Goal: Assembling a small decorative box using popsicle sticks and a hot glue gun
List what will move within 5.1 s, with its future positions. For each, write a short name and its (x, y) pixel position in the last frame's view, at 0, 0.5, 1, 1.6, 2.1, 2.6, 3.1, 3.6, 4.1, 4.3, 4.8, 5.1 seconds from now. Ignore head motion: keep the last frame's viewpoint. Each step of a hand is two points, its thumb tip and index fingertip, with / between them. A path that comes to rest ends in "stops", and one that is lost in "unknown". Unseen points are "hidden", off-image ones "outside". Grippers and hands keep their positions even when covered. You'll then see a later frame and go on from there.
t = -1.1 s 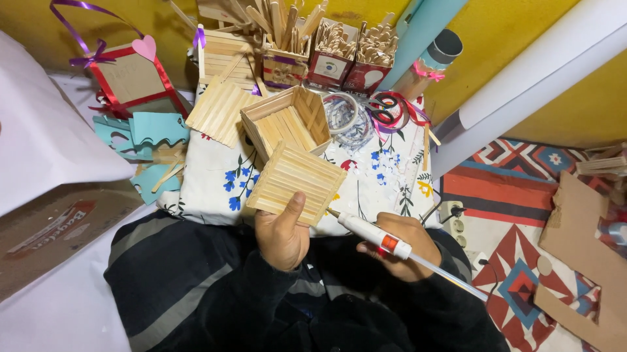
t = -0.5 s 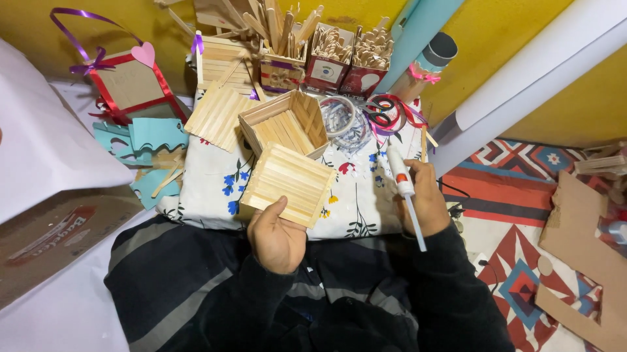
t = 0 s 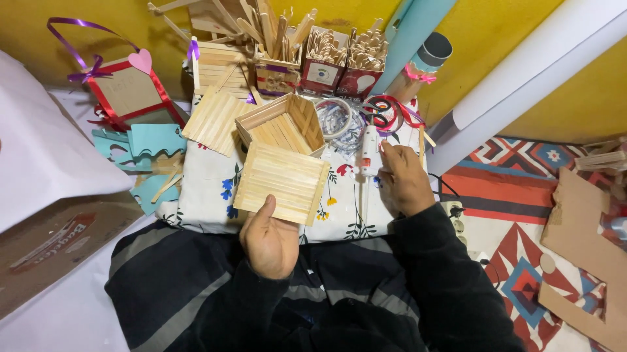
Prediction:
white hot glue gun: (371, 152) (380, 130) (368, 125) stops
flat rectangular popsicle stick panel: (281, 183) (305, 182) (303, 185) (326, 208) (332, 212) (364, 140) (347, 151) (344, 153) (346, 154) stops
left hand: (269, 193)/(257, 170) (302, 197)/(287, 174) (303, 195)/(293, 178) (323, 211)/(318, 182) (324, 215)/(323, 190) (336, 219)/(318, 192) (328, 196)/(320, 186) (323, 193)/(316, 185) (329, 198)/(317, 186) (323, 194)/(315, 185) (318, 190)/(316, 192) (321, 195)/(316, 191)
right hand: (384, 170)/(383, 144) (384, 152)/(391, 138) (347, 194)/(370, 179) (348, 204)/(349, 187) (341, 202)/(348, 193) (363, 166)/(371, 171) (350, 174)/(354, 173) (347, 176)/(352, 174) (346, 173)/(352, 172) (345, 176)/(351, 175) stops

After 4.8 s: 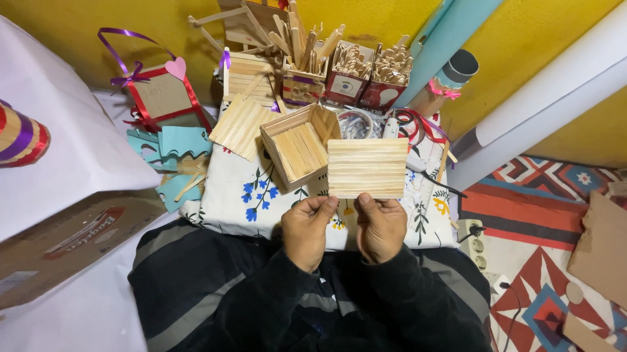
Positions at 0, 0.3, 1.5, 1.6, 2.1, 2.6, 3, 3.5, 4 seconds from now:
flat rectangular popsicle stick panel: (367, 168) (367, 168) (363, 171) (364, 172) (378, 167) (373, 155) (321, 159) (313, 154) (314, 152)
left hand: (336, 198)/(333, 199) (338, 203)/(333, 199) (327, 193)/(327, 199) (328, 192)/(328, 200) (350, 210)/(336, 222) (291, 189)/(283, 182) (264, 148)/(264, 130) (271, 148)/(273, 134) (277, 148)/(276, 135)
right hand: (359, 184)/(366, 182) (359, 183)/(366, 182) (352, 194)/(358, 191) (353, 195)/(358, 193) (364, 191)/(369, 193) (368, 178)/(372, 183) (327, 177)/(331, 179) (322, 171)/(325, 175) (320, 170)/(324, 173)

